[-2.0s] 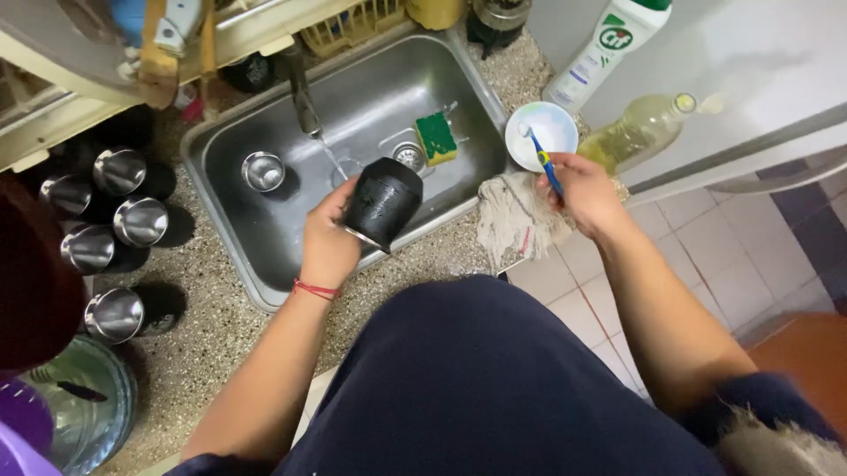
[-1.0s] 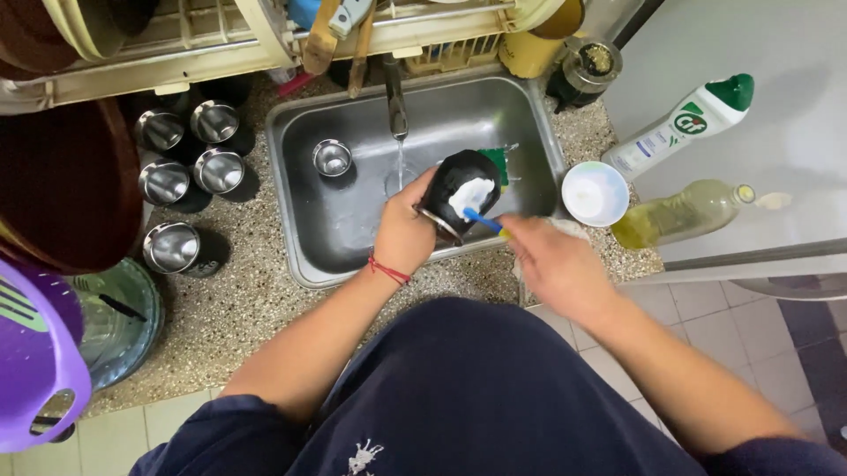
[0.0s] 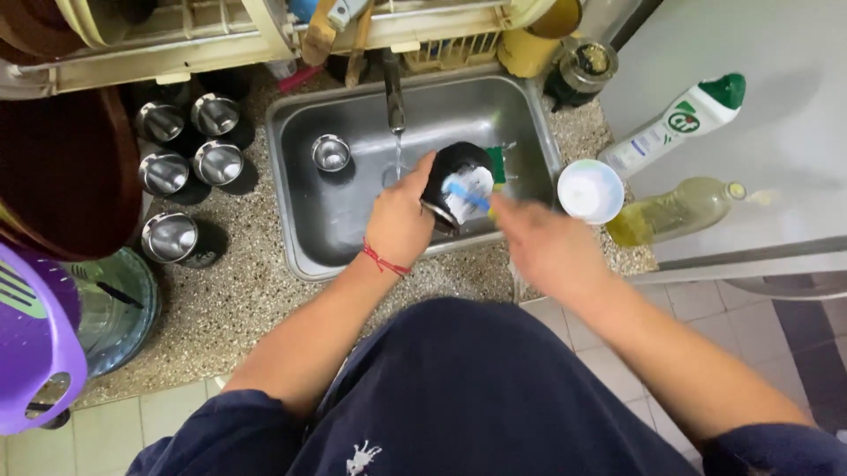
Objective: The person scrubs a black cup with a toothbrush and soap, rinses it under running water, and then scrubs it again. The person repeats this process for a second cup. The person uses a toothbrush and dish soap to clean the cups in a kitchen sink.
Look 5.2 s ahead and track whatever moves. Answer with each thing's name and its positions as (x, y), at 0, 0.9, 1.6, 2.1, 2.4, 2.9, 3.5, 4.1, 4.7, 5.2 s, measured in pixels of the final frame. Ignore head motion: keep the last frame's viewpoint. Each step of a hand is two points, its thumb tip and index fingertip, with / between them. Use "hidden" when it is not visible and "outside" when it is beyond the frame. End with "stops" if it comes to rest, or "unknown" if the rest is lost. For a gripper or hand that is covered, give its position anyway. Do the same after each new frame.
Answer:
black cup with steel rim: (457, 186) (458, 189) (452, 174) (446, 170) (452, 174) (452, 176) (457, 160) (459, 162) (465, 164) (465, 164)
blue and yellow toothbrush: (484, 205) (491, 201) (524, 196) (489, 202) (486, 204) (509, 178) (496, 194) (521, 180) (495, 194) (503, 197)
left hand: (425, 190)/(441, 155) (442, 185)/(450, 155) (438, 187)/(443, 176) (438, 183)/(434, 150) (441, 183)/(443, 148) (443, 180)/(445, 148) (443, 168)/(448, 130) (440, 167)/(455, 133) (449, 169)/(461, 131) (451, 160)/(459, 126)
right hand: (515, 235)/(488, 200) (521, 228)/(495, 199) (530, 217)/(531, 206) (502, 218)/(501, 210) (506, 218)/(497, 204) (519, 195)/(523, 186) (518, 204)/(516, 192) (536, 198)/(532, 184) (507, 205)/(508, 193) (520, 213)/(513, 203)

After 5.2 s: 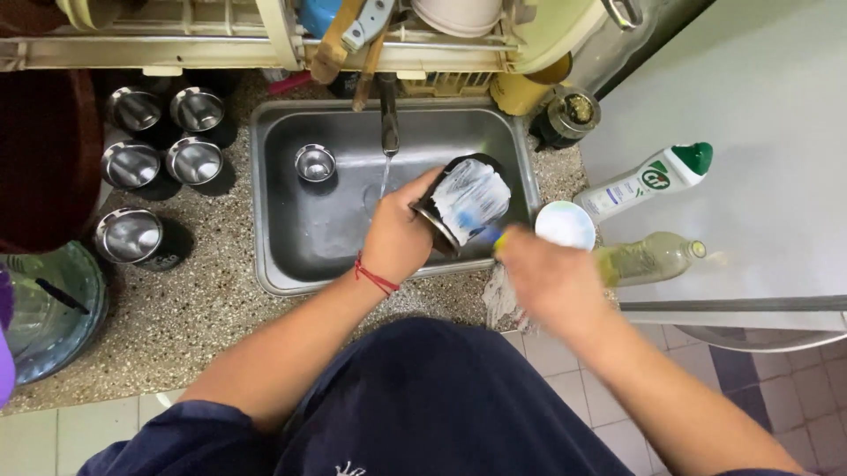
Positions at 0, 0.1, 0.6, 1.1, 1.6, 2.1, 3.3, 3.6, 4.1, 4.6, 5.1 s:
blue and yellow toothbrush: (492, 235) (505, 221) (508, 219) (500, 225) (504, 217) (510, 216) (498, 234) (495, 241) (491, 236) (499, 229) (525, 218)
left hand: (448, 195)/(460, 163) (442, 202)/(462, 168) (445, 202)/(464, 168) (440, 201)/(460, 174) (440, 195)/(457, 163) (437, 209)/(455, 171) (444, 197)/(457, 155) (432, 196)/(448, 154) (433, 198)/(448, 154) (442, 196)/(455, 155) (459, 197)/(461, 150)
right hand: (508, 253)/(502, 242) (514, 238)/(515, 225) (518, 236)/(518, 216) (514, 241)/(508, 230) (511, 232)/(511, 215) (516, 232)/(521, 219) (507, 251)/(509, 234) (506, 255)/(504, 237) (501, 252)/(497, 243) (506, 245)/(509, 227) (530, 240)/(534, 219)

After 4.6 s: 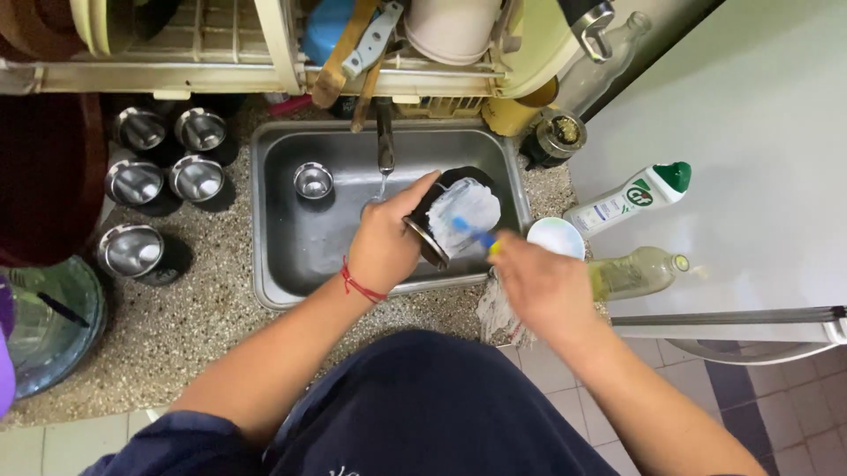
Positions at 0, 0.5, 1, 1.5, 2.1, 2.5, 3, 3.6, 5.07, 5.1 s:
blue and yellow toothbrush: (488, 242) (513, 232) (500, 228) (507, 238) (499, 233) (499, 228) (491, 231) (490, 228) (500, 219) (486, 226)
left hand: (434, 210)/(445, 172) (450, 211)/(450, 168) (421, 207)/(426, 163) (431, 206)/(429, 163) (434, 214)/(435, 170) (428, 204)/(438, 157) (421, 204)/(442, 159) (417, 205)/(438, 161) stops
right hand: (495, 257)/(497, 240) (518, 252)/(521, 232) (505, 246)/(509, 231) (507, 251)/(513, 244) (503, 246)/(507, 235) (506, 245)/(509, 232) (502, 254)/(502, 254) (498, 246)/(505, 245) (501, 240)/(505, 234) (496, 241)/(498, 236)

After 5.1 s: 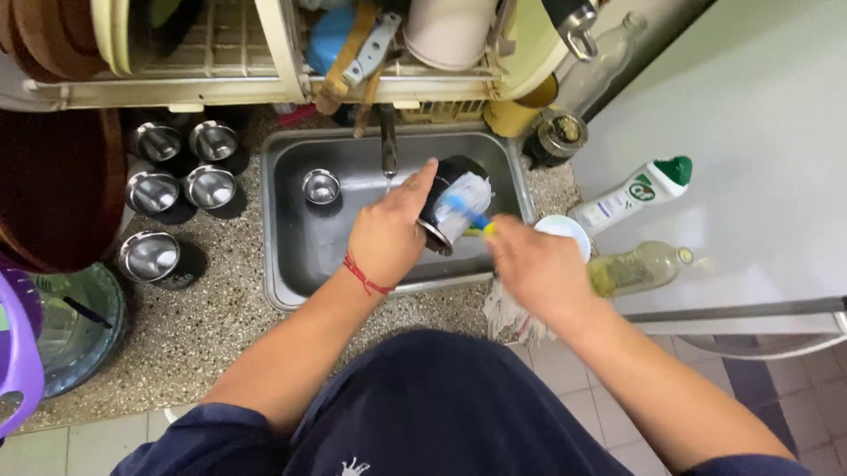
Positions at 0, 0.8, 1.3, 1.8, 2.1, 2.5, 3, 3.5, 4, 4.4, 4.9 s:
blue and yellow toothbrush: (483, 223) (473, 239) (491, 209) (488, 207) (473, 226) (486, 215) (478, 226) (480, 237) (493, 219) (493, 221) (477, 233)
left hand: (413, 203)/(436, 160) (408, 199)/(427, 158) (407, 197)/(422, 160) (422, 200)/(426, 181) (428, 196)/(425, 168) (430, 199)/(414, 155) (434, 195)/(420, 151) (440, 203)/(424, 157) (424, 195)/(428, 150) (417, 192)/(429, 149) (410, 195)/(431, 148)
right hand: (493, 238)/(495, 233) (482, 251)/(488, 245) (500, 224)/(506, 222) (493, 225)/(503, 221) (479, 241)/(489, 239) (491, 229)/(496, 224) (481, 242)/(490, 235) (484, 247)/(493, 251) (492, 237)/(499, 229) (500, 242)/(500, 240) (481, 247)/(489, 240)

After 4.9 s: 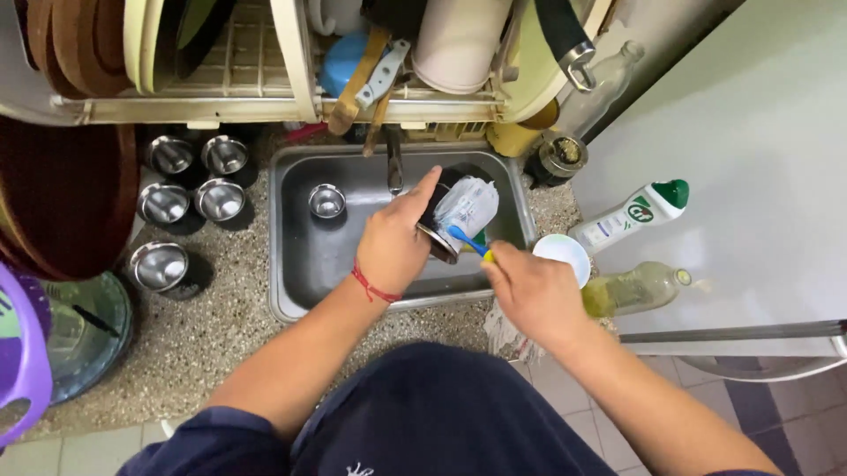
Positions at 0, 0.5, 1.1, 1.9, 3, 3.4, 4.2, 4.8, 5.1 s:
black cup with steel rim: (457, 213) (452, 206) (449, 208) (445, 217) (433, 209) (447, 205) (452, 208) (450, 214) (455, 218)
blue and yellow toothbrush: (482, 250) (482, 230) (479, 235) (499, 227) (483, 215) (492, 215) (496, 218) (474, 253) (500, 230)
left hand: (417, 212)/(439, 168) (413, 207)/(434, 163) (416, 204)/(436, 168) (437, 217)/(434, 178) (399, 205)/(416, 166) (414, 201)/(433, 161) (410, 204)/(435, 169) (435, 211)/(439, 184) (442, 221)/(445, 199)
right hand: (486, 264)/(494, 257) (493, 246)/(496, 236) (485, 251)/(491, 244) (500, 244)/(507, 237) (486, 230)/(496, 227) (496, 236)/(507, 231) (501, 233)/(510, 230) (481, 264)/(487, 264) (504, 247)/(511, 243)

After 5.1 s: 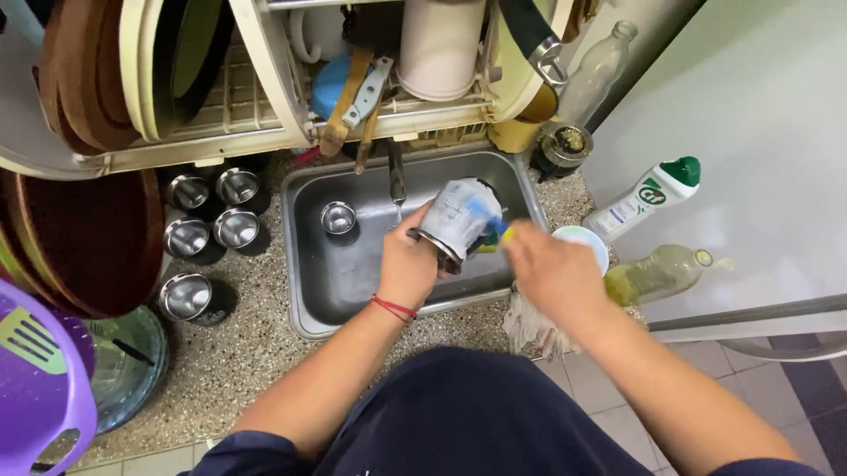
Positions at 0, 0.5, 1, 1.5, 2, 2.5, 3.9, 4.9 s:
black cup with steel rim: (457, 221) (451, 214) (449, 209) (448, 209) (444, 215) (451, 213) (448, 206) (444, 211)
blue and yellow toothbrush: (502, 229) (504, 220) (474, 240) (488, 219) (488, 226) (481, 241) (490, 223) (468, 239)
left hand: (443, 224)/(445, 202) (429, 217)/(432, 186) (410, 217)/(424, 176) (407, 215)/(427, 172) (414, 220)/(421, 178) (441, 217)/(439, 194) (423, 207)/(427, 173) (397, 219)/(421, 175)
right hand: (507, 246)/(515, 240) (509, 237)/(518, 229) (484, 254)/(487, 248) (494, 232)/(501, 227) (494, 240)/(502, 236) (488, 252)/(492, 254) (500, 238)/(505, 229) (478, 252)/(481, 244)

